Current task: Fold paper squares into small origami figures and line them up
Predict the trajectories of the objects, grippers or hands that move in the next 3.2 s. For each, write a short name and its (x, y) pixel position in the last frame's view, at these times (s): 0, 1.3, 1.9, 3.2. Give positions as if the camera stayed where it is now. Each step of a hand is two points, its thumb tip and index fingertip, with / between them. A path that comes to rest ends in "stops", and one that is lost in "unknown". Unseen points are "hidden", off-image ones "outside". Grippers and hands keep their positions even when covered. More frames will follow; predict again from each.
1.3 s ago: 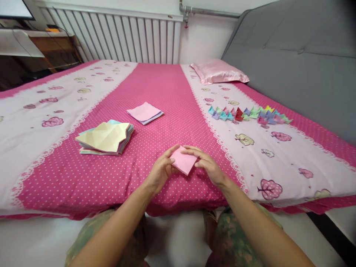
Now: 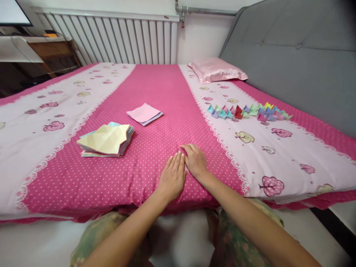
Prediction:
pink folded origami paper: (186, 169) (181, 162) stops
left hand: (186, 170)/(184, 156) (188, 183)/(180, 163) (180, 171)/(180, 163) (180, 167)/(179, 164)
right hand: (185, 152)/(180, 147) (187, 180)/(185, 160) (191, 170)/(186, 159) (191, 163)/(187, 159)

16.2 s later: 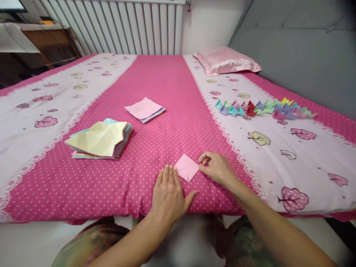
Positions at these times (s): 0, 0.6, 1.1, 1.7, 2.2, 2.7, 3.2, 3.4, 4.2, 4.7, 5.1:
pink folded origami paper: (186, 168) (187, 167) (180, 164) (175, 171) (191, 173) (189, 172) stops
right hand: (203, 166)/(200, 163) (192, 166)/(193, 160) (191, 168)/(194, 166) (191, 174)/(185, 167) (203, 169)/(201, 169) (208, 173)/(193, 169) (201, 176)/(192, 172) (200, 174)/(193, 172) (197, 168)/(198, 167) (191, 170)/(192, 168) (199, 169)/(193, 167)

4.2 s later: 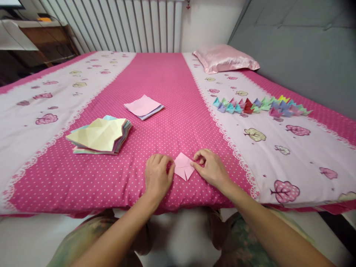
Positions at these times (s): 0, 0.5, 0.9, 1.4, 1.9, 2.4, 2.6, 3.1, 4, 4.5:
pink folded origami paper: (184, 166) (184, 165) (183, 165) (183, 166) (184, 166) (185, 164) (187, 167) (179, 174) stops
left hand: (174, 163)/(173, 165) (179, 170)/(180, 171) (174, 169)/(176, 172) (165, 168)/(167, 174) (177, 160)/(175, 161) (182, 162)/(179, 164) (185, 165)/(183, 166) (182, 163)/(184, 166) (186, 168)/(188, 172) (187, 167)/(187, 163)
right hand: (193, 162)/(194, 162) (187, 164)/(188, 162) (195, 164)/(190, 162) (199, 164)/(191, 162) (198, 163)/(191, 162) (194, 158)/(196, 153) (193, 161)/(195, 155) (195, 176)/(183, 164) (185, 171)/(190, 167) (186, 168)/(190, 165)

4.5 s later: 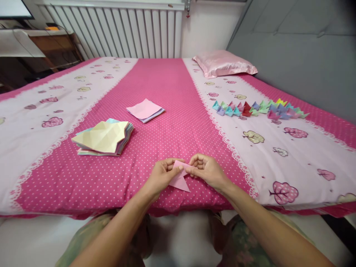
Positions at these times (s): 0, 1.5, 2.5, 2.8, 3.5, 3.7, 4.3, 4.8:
pink folded origami paper: (181, 176) (191, 179) (190, 179) (190, 178) (190, 178) (190, 177) (188, 171) (188, 162)
left hand: (187, 168)/(187, 164) (185, 167)/(181, 180) (185, 169)/(185, 167) (186, 168)/(183, 169) (186, 169)/(183, 170) (187, 169)/(182, 172) (183, 164)/(181, 168) (186, 168)/(181, 167)
right hand: (186, 169)/(190, 166) (187, 172)/(187, 162) (187, 165)/(186, 164) (186, 173)/(186, 164) (188, 167)/(189, 163) (188, 164)/(189, 164) (189, 164)/(188, 158) (191, 165)/(193, 153)

